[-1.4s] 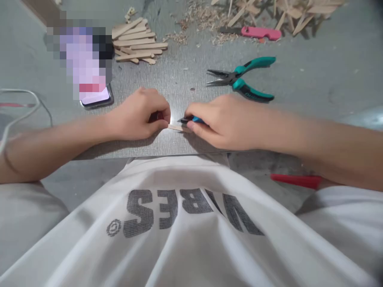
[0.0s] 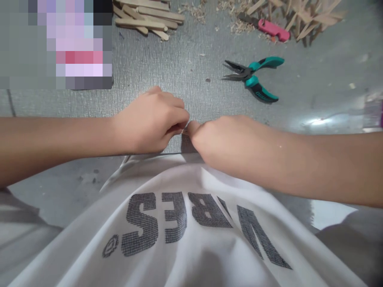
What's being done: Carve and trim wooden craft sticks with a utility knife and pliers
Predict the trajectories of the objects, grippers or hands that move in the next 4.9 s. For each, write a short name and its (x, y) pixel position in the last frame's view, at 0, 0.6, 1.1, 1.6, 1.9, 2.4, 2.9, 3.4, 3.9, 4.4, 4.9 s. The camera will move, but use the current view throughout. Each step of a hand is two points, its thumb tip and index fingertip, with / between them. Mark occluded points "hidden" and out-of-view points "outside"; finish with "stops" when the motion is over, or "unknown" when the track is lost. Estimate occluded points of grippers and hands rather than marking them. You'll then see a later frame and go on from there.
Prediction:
blue utility knife: hidden hidden (190, 129) (189, 129) (188, 129) (187, 129) (187, 128) (187, 127) (188, 126) (197, 91) (204, 81)
wooden craft stick: (185, 130) (185, 131) (184, 130) (183, 131) (183, 130) (183, 130) (182, 130) (183, 130) (184, 129) (171, 56) (184, 45)
left hand: (173, 124)/(173, 136) (172, 124)/(173, 134) (173, 122)/(171, 130) (171, 125)/(173, 130) (172, 125)/(171, 130) (172, 124)/(173, 132) (172, 123)/(171, 131) (171, 123)/(168, 130) (177, 120)/(179, 117) (190, 83)/(181, 96) (172, 66)/(168, 91)
right hand: (212, 144)/(200, 149) (204, 138)/(197, 142) (195, 135)/(197, 136) (197, 136)/(196, 128) (197, 135)/(193, 127) (197, 135)/(194, 131) (200, 135)/(196, 132) (204, 136)/(191, 131) (198, 133)/(192, 129) (191, 96)/(177, 79) (186, 80)/(176, 89)

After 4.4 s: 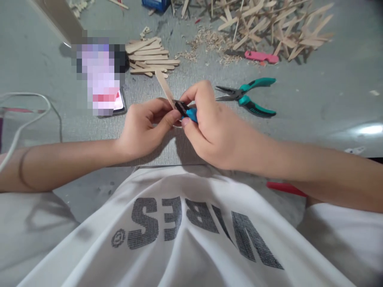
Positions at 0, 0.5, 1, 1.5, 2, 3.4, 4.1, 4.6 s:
blue utility knife: (191, 114) (195, 107) (198, 131) (195, 130) (196, 133) (204, 142) (202, 138) (204, 142)
wooden craft stick: (168, 93) (177, 85) (177, 92) (177, 89) (176, 88) (178, 96) stops
left hand: (182, 111)/(179, 119) (168, 100)/(168, 115) (165, 102)/(164, 120) (171, 101)/(162, 119) (169, 102)/(169, 119) (172, 112)/(171, 120) (176, 106)/(167, 122) (169, 112)/(169, 121)
right hand: (185, 119)/(175, 105) (180, 108)/(174, 113) (178, 110)/(173, 118) (166, 108)/(175, 115) (173, 108)/(176, 113) (173, 115)/(179, 117) (168, 113)/(177, 116) (169, 116)/(177, 118)

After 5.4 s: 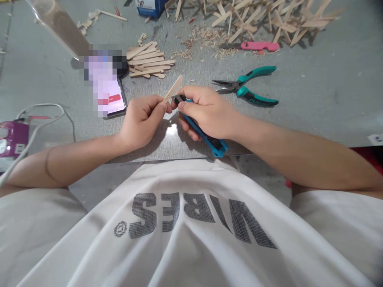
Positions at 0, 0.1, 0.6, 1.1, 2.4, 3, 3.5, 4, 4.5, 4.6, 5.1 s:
blue utility knife: (200, 131) (200, 130) (200, 131) (201, 135) (187, 107) (184, 110) (189, 106) (187, 105) (188, 108) (189, 107) (191, 104)
wooden craft stick: (172, 91) (172, 91) (172, 92) (173, 96) (174, 95) (174, 99) (176, 94) (175, 94) (177, 98) (176, 97) (176, 95)
left hand: (167, 103)/(167, 116) (166, 103)/(168, 115) (168, 104)/(169, 114) (168, 111)/(166, 122) (172, 107)/(171, 118) (169, 111)/(169, 122) (175, 105)/(171, 118) (175, 104)/(172, 117) (170, 110)/(171, 118) (172, 108)/(171, 118) (175, 106)/(171, 119)
right hand: (171, 109)/(173, 111) (169, 108)/(173, 110) (167, 110)/(173, 111) (171, 115)/(174, 115) (175, 111)/(172, 113) (173, 116)/(174, 119) (178, 109)/(181, 116) (181, 108)/(175, 114) (180, 113)/(179, 119) (180, 113)/(179, 119) (175, 112)/(176, 117)

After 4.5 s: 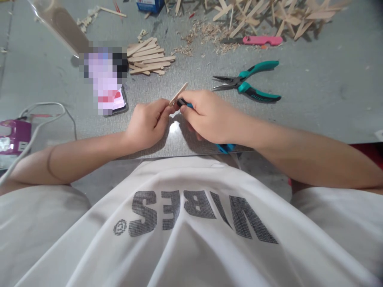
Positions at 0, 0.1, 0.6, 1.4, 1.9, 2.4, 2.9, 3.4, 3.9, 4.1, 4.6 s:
blue utility knife: (188, 104) (189, 104) (191, 101) (192, 102) (191, 100) (191, 102) (191, 99) (193, 101) (192, 100) (199, 117) (194, 103)
wooden craft stick: (177, 95) (175, 94) (176, 92) (177, 92) (176, 90) (176, 93) (175, 89) (176, 90) (175, 88) (174, 88) (172, 86)
left hand: (170, 107)/(171, 116) (172, 105)/(171, 116) (174, 103)/(171, 116) (172, 104)/(172, 116) (172, 101)/(172, 113) (173, 104)/(173, 115) (171, 101)/(173, 112) (170, 104)/(173, 110) (171, 102)/(172, 109) (173, 100)/(173, 111) (173, 97)/(166, 111)
right hand: (180, 110)/(179, 116) (180, 110)/(179, 116) (175, 109)/(176, 114) (172, 110)/(176, 115) (180, 105)/(180, 112) (177, 110)/(179, 115) (175, 106)/(183, 112) (177, 108)/(176, 114) (174, 108)/(176, 113) (179, 104)/(180, 111) (171, 104)/(188, 110)

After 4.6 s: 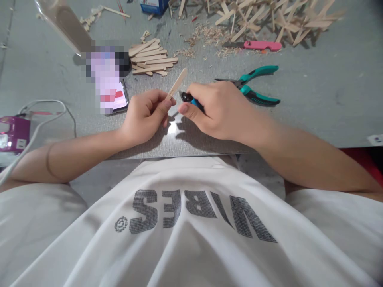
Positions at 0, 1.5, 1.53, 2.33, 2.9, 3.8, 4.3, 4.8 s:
blue utility knife: (196, 104) (211, 135) (210, 135) (206, 138) (201, 142) (209, 138) (200, 140) (202, 133)
wooden craft stick: (175, 86) (177, 100) (177, 100) (179, 103) (177, 101) (179, 103) (176, 100) (177, 92)
left hand: (176, 98)/(168, 111) (172, 109)/(165, 119) (171, 109)/(165, 119) (173, 120)/(165, 124) (168, 114)/(162, 122) (173, 117)/(163, 123) (168, 112)/(162, 121) (169, 101)/(166, 115)
right hand: (173, 104)/(190, 111) (162, 122)/(181, 128) (162, 121)/(181, 128) (159, 120)/(179, 129) (163, 115)/(175, 129) (160, 118)/(177, 131) (159, 113)/(173, 127) (161, 107)/(180, 119)

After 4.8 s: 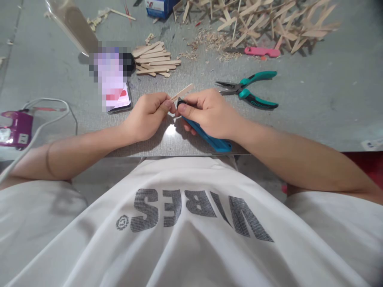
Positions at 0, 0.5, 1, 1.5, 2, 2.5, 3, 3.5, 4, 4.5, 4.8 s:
blue utility knife: (203, 133) (210, 133) (211, 134) (212, 133) (212, 135) (205, 142) (209, 139) (209, 138) (207, 137) (211, 136) (211, 136)
wooden craft stick: (180, 93) (183, 98) (183, 103) (183, 103) (183, 105) (181, 106) (184, 99) stops
left hand: (172, 102)/(168, 115) (172, 108)/(167, 120) (173, 113)/(168, 124) (172, 115)/(168, 125) (169, 117)/(167, 124) (167, 116)/(165, 122) (170, 110)/(168, 122) (172, 107)/(165, 123) (174, 105)/(170, 121) (172, 106)/(170, 122) (171, 109)/(169, 123)
right hand: (164, 106)/(182, 119) (164, 111)/(180, 126) (164, 119)/(180, 130) (166, 121)/(178, 130) (165, 122)/(179, 129) (166, 116)/(173, 129) (168, 115)/(178, 126) (165, 118)/(177, 126) (166, 116)/(177, 124) (166, 118)/(183, 127) (167, 117)/(181, 127)

